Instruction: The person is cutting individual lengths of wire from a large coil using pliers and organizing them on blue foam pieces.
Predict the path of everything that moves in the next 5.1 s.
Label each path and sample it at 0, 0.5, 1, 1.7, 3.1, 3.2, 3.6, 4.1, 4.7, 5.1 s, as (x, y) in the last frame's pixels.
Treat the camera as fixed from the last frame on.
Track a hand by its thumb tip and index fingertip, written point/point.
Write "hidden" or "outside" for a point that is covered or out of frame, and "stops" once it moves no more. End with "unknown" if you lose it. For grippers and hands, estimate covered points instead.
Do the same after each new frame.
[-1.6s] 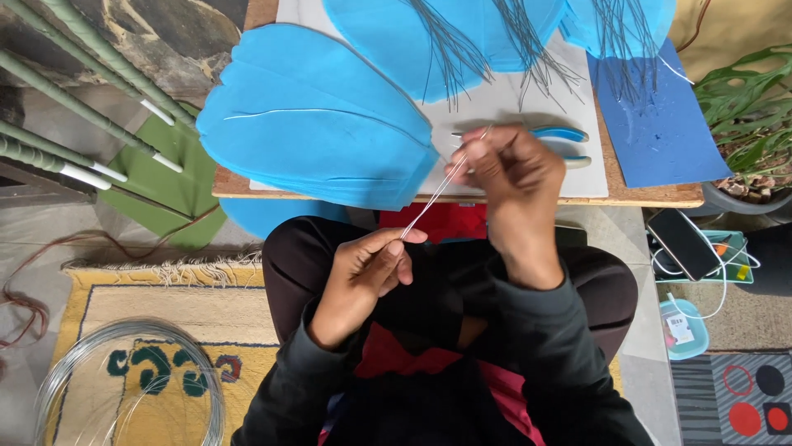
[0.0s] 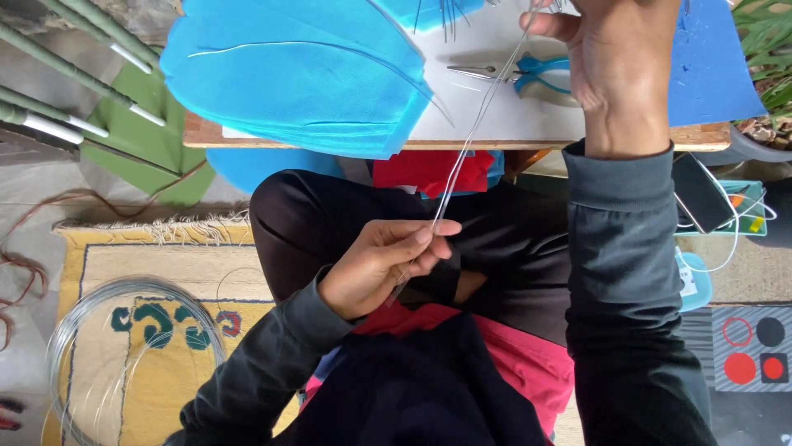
blue-handled needle-nose pliers: (517, 74) (517, 74) (517, 74) (517, 74) (462, 222) (420, 260) (390, 232) (385, 213) (389, 203) (394, 199)
long curved silver wire: (439, 217) (437, 234) (476, 190) (562, 217) (386, 183) (392, 186) (413, 188) (440, 195) (447, 193) (457, 195)
straight silver wire length: (476, 124) (477, 137) (545, 72) outside (135, 229) (130, 227) (133, 243) (162, 237) (186, 245) (237, 219)
left hand: (426, 237)/(453, 227) (420, 258)/(435, 252) (464, 189)/(460, 208) unknown

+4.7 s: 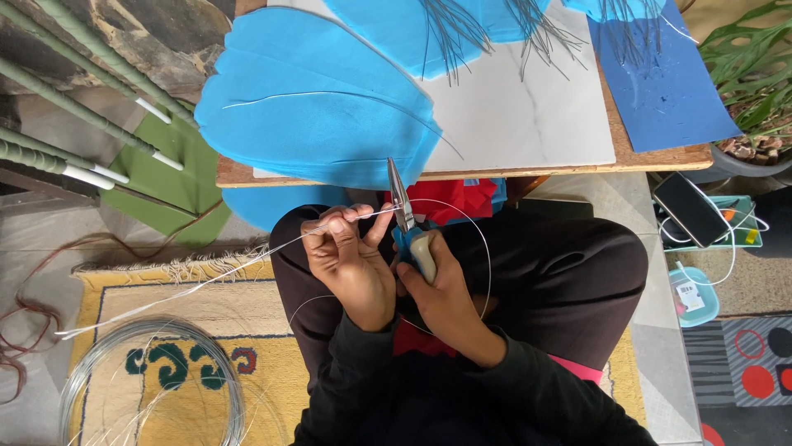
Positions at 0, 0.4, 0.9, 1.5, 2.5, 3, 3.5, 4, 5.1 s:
blue-handled needle-nose pliers: (407, 228) (411, 224) (416, 229) (422, 225) (415, 233) (421, 228) (468, 243) (492, 257) (491, 261)
long curved silver wire: (464, 214) (472, 216) (470, 227) (468, 223) (472, 240) (475, 240) (454, 356) (453, 377) (442, 376)
straight silver wire length: (229, 273) (273, 247) (263, 242) (251, 304) (298, 217) (323, 206) (355, 173) (337, 122) (325, 102)
straight silver wire length: hidden hidden hidden hidden hidden hidden (369, 174) (341, 103) (329, 107)
left hand: (331, 219)/(337, 221) (339, 214)/(346, 218) (341, 209)/(346, 214) (348, 222)/(351, 227) (341, 205)/(343, 219) (358, 201)/(358, 214) (376, 175)/(375, 178) (412, 136)/(422, 135) (293, 112)/(304, 102)
right hand: (400, 263)/(403, 254) (395, 250)/(394, 247) (400, 249)/(397, 247) (401, 243)/(402, 254) (401, 241)/(408, 260) (412, 240)/(414, 259) (455, 252)/(451, 274) (469, 279)/(468, 277) (464, 283)/(466, 282)

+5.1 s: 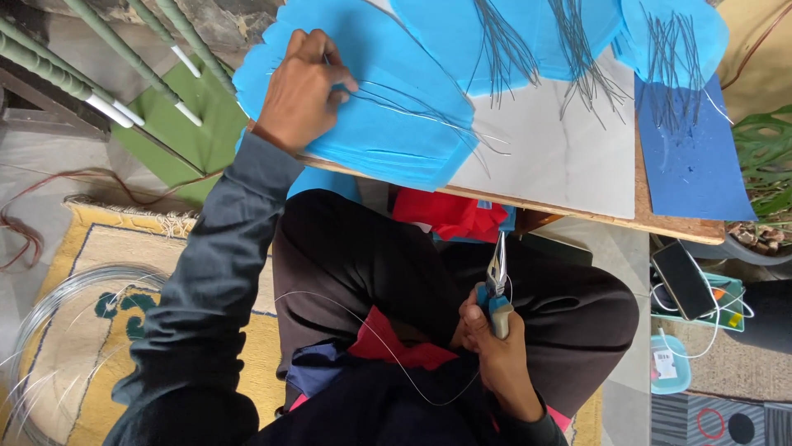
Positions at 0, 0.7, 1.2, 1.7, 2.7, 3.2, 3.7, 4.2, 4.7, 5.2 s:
blue-handled needle-nose pliers: (496, 292) (498, 290) (489, 295) (426, 304) (406, 315) (528, 268) (583, 152) (576, 148) (586, 158) (586, 158)
long curved silver wire: (423, 396) (421, 392) (415, 400) (400, 426) (426, 415) (437, 414) (427, 372) (438, 377) (423, 399) (377, 344)
straight silver wire length: (371, 94) (378, 94) (326, 174) (270, 259) (333, 240) (338, 233) (381, 235) (388, 227) (372, 229) (246, 267)
straight silver wire length: (377, 102) (399, 102) stops
left hand: (336, 96)/(350, 89) (323, 81)/(343, 73) (236, 39)/(253, 15) (247, 221)/(264, 212) (403, 281)/(404, 283) (396, 272)/(396, 269) (408, 277)/(411, 282) (420, 266)/(419, 275) (392, 255)/(411, 274) (212, 359)/(253, 363)
right hand: (466, 308)/(467, 307) (467, 307)/(467, 303) (460, 317)/(458, 314) (410, 335)/(417, 336) (409, 341)/(376, 327) (513, 300)/(514, 273) (583, 177)/(598, 129) (569, 174)/(591, 128) (457, 275)/(439, 285) (533, 222)/(521, 214)

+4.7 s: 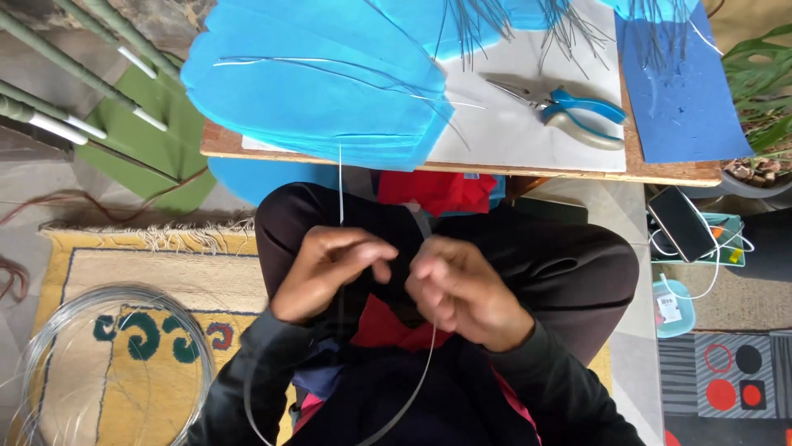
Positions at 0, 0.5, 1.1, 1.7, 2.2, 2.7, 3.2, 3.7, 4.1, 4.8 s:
long curved silver wire: (418, 390) (361, 343) (370, 258) (414, 243) (423, 258) (413, 232) (424, 232) (417, 225) (420, 201) (426, 207)
straight silver wire length: (342, 223) (211, 283) (283, 243) (354, 232) (378, 264) (342, 210) (398, 211) (409, 233) (417, 204) (423, 207)
left hand: (366, 247)/(390, 263) (186, 387)/(236, 381) (319, 277)/(331, 286) (389, 263)/(397, 266) (396, 278)/(398, 275) (386, 245)/(392, 228) (432, 240)/(390, 264) (414, 229)/(423, 215) (417, 205)/(422, 194) (413, 214)/(428, 207)
right hand: (438, 258)/(421, 270) (510, 191)/(496, 185) (495, 187)/(486, 182) (493, 181)/(477, 168) (509, 174)/(474, 166) (501, 176)/(467, 163) (440, 195)/(422, 177) (443, 174)/(430, 176) (426, 167)/(415, 162) (442, 177)/(429, 166)

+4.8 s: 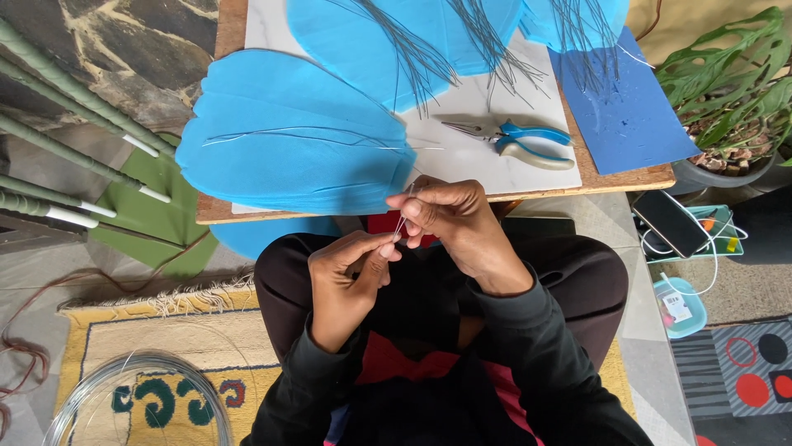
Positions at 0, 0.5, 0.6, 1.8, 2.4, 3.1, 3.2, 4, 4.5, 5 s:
long curved silver wire: (397, 233) (401, 241) (399, 243) (372, 191) (374, 206) (360, 188) (381, 166) (392, 162) (371, 193) (346, 205)
straight silver wire length: (395, 233) (398, 242) (397, 245) (379, 152) (379, 124) (332, 110) (341, 78) (238, 86) (218, 129) (147, 156)
left hand: (387, 241)/(399, 233) (388, 247)/(405, 244) (385, 250)/(403, 249) (372, 214)/(380, 200) (375, 247)/(382, 240) (312, 67)/(311, 51) (304, 25)/(305, 6) (306, 113)/(307, 103) (313, 163)/(311, 152) (307, 192)/(304, 179)
right hand: (407, 204)/(395, 196) (407, 222)/(398, 214) (408, 222)/(398, 213) (386, 39)/(381, 53) outside (344, 228)/(358, 171) (375, 193)/(388, 139) (438, 195)/(404, 167) (439, 229)/(414, 194) (506, 166)/(522, 148)

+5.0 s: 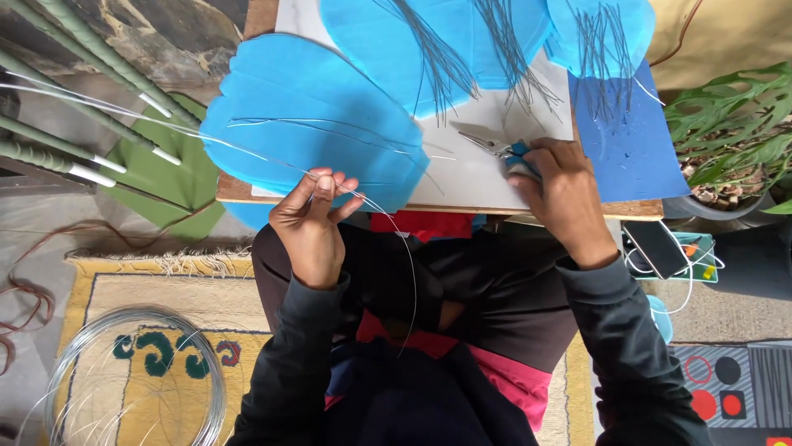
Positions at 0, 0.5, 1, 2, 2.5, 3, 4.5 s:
blue-handled needle-nose pliers: (512, 154) (434, 264) (354, 314) (342, 306) (334, 305) (330, 303) (344, 297)
long curved silver wire: (359, 196) (317, 220) (291, 263) (299, 274) (297, 278) (296, 282) (307, 279)
straight silver wire length: (186, 131) (142, 209) (129, 266) (145, 302) (144, 321) (148, 329) (201, 335)
left hand: (325, 179)/(323, 167) (282, 211)/(282, 201) (260, 257)/(260, 249) (263, 275)/(262, 267) (260, 283)/(260, 275) (260, 288)/(261, 280) (271, 292)/(271, 288)
right hand: (510, 176)/(526, 161) (447, 286)/(436, 293) (361, 356)/(360, 339) (339, 343)/(345, 329) (331, 343)/(341, 331) (327, 341)/(338, 332) (330, 323)/(340, 314)

